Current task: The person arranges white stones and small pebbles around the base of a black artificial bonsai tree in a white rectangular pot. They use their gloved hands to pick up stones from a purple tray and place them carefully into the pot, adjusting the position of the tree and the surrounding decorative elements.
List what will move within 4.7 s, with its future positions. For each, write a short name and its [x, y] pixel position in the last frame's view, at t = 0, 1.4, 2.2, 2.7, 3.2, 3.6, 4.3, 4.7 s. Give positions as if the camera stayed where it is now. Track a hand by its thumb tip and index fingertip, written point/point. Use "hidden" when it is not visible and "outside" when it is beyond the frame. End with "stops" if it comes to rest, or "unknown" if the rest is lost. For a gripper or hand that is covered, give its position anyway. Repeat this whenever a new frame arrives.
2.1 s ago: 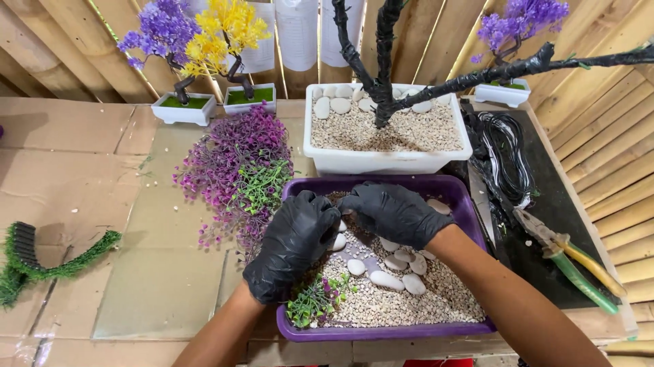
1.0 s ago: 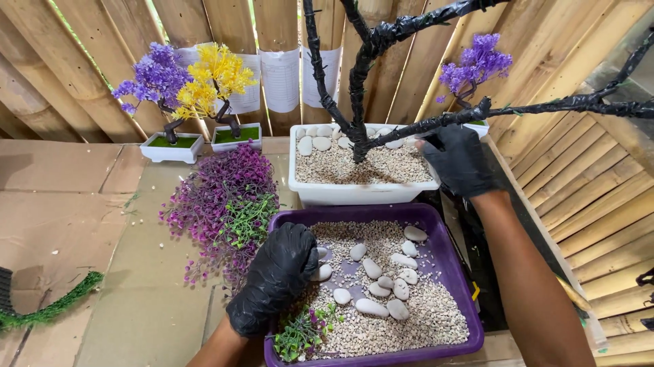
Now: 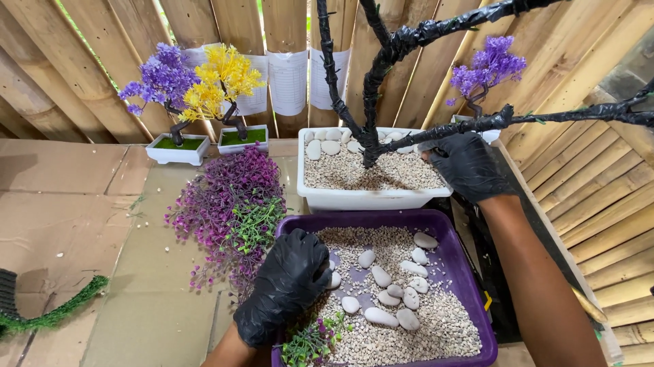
left hand: [325, 265]/[317, 263] [331, 273]/[330, 244] [330, 266]/[330, 230] [327, 262]/[328, 222] [323, 257]/[321, 262] [325, 257]/[322, 259] [325, 258]/[322, 256] [326, 257]/[322, 253]
right hand: [423, 152]/[421, 143] [383, 200]/[381, 150] [382, 206]/[378, 172] [324, 198]/[336, 153] [323, 217]/[342, 157] [341, 219]/[346, 168] [377, 218]/[371, 178] [370, 211]/[372, 171]

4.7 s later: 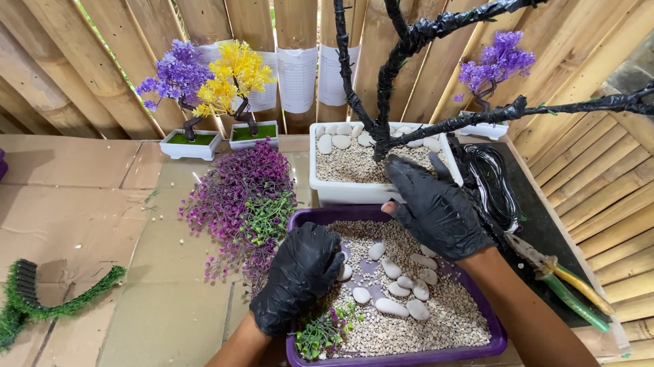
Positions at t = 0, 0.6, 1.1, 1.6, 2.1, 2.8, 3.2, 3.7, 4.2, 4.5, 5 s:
left hand: [338, 249]/[334, 245] [386, 218]/[395, 181] [381, 202]/[382, 160] [386, 199]/[387, 160] [389, 191]/[382, 154] [371, 195]/[358, 159] [374, 187]/[358, 150] [371, 194]/[358, 155] stops
right hand: [381, 204]/[383, 165] [381, 206]/[385, 159] [382, 196]/[390, 153] [384, 202]/[379, 160] [391, 195]/[390, 154] [415, 202]/[422, 151] [415, 202]/[434, 142] [420, 199]/[439, 150] [414, 203]/[421, 156] [415, 200]/[420, 156] [408, 199]/[410, 164]

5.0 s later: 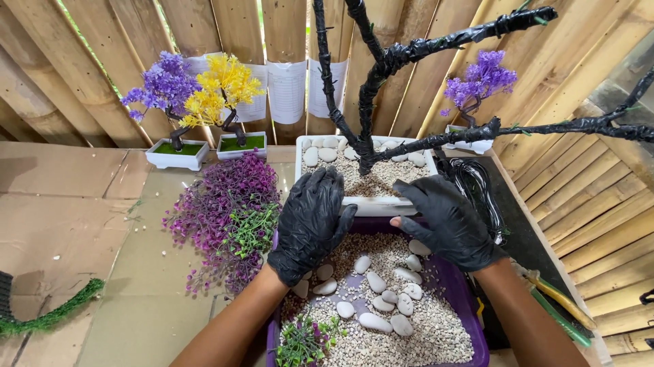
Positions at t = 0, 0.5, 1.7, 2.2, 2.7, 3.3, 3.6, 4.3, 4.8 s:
left hand: [354, 208]/[344, 172] [355, 208]/[344, 174] [353, 209]/[344, 173] [352, 208]/[329, 168] [330, 211]/[327, 183] [327, 207]/[322, 183] [319, 206]/[310, 186] [321, 207]/[314, 189] [330, 213]/[332, 181]
right hand: [394, 215]/[396, 180] [409, 206]/[408, 172] [404, 218]/[408, 181] [390, 222]/[390, 184] [383, 223]/[387, 186] [375, 216]/[384, 185] [378, 218]/[382, 185] stops

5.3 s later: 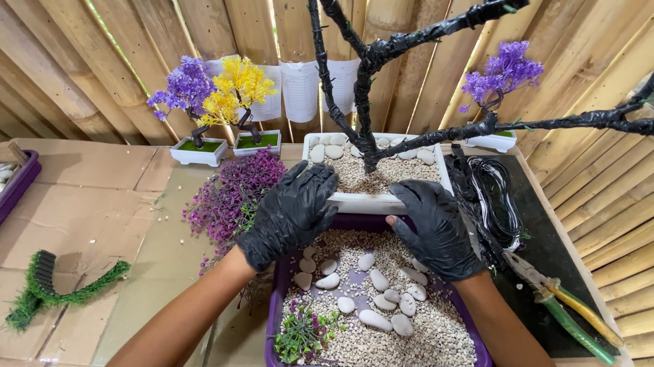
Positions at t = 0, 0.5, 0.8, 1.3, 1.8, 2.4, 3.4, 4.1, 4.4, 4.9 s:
left hand: [336, 210]/[342, 177] [345, 215]/[351, 179] [355, 206]/[340, 196] [360, 202]/[348, 191] [354, 205]/[347, 190] [361, 206]/[356, 188] [374, 215]/[371, 191] [379, 215]/[370, 188] [393, 212]/[378, 192] [392, 216]/[391, 186]

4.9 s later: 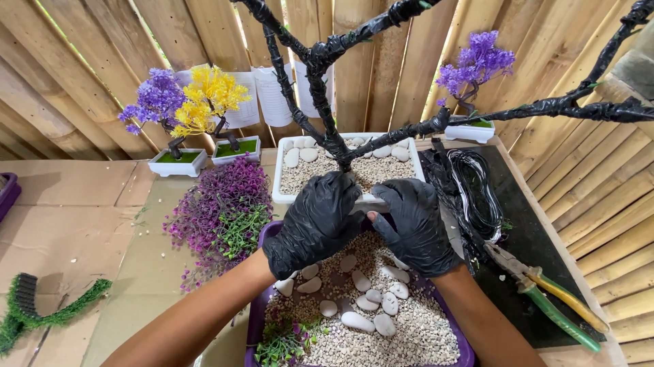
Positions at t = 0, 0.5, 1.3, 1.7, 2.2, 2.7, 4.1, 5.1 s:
left hand: [365, 215]/[361, 186] [364, 225]/[366, 187] [348, 227]/[343, 182] [349, 226]/[349, 185] [329, 216]/[322, 192] [324, 211]/[314, 197] [330, 208]/[320, 198] [339, 211]/[335, 189]
right hand: [362, 214]/[375, 185] [364, 214]/[375, 183] [365, 211]/[374, 181] [365, 212]/[372, 186] [367, 210]/[374, 185] [362, 215]/[372, 187] [354, 198]/[361, 176] [336, 207]/[337, 179]

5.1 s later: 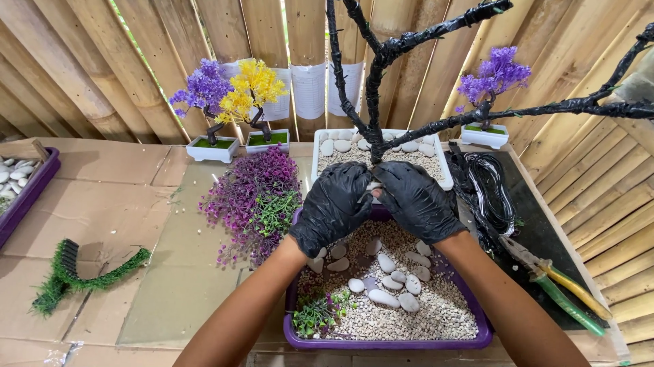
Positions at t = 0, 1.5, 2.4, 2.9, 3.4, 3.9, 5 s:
left hand: [372, 196]/[370, 176] [355, 199]/[349, 171] [346, 204]/[343, 173] [364, 198]/[355, 171] [369, 199]/[361, 160] [372, 197]/[363, 157] [338, 187]/[326, 179]
right hand: [367, 194]/[370, 168] [382, 193]/[387, 173] [385, 188]/[387, 168] [382, 193]/[389, 170] [383, 191]/[390, 169] [381, 191]/[388, 170] [386, 189]/[390, 172]

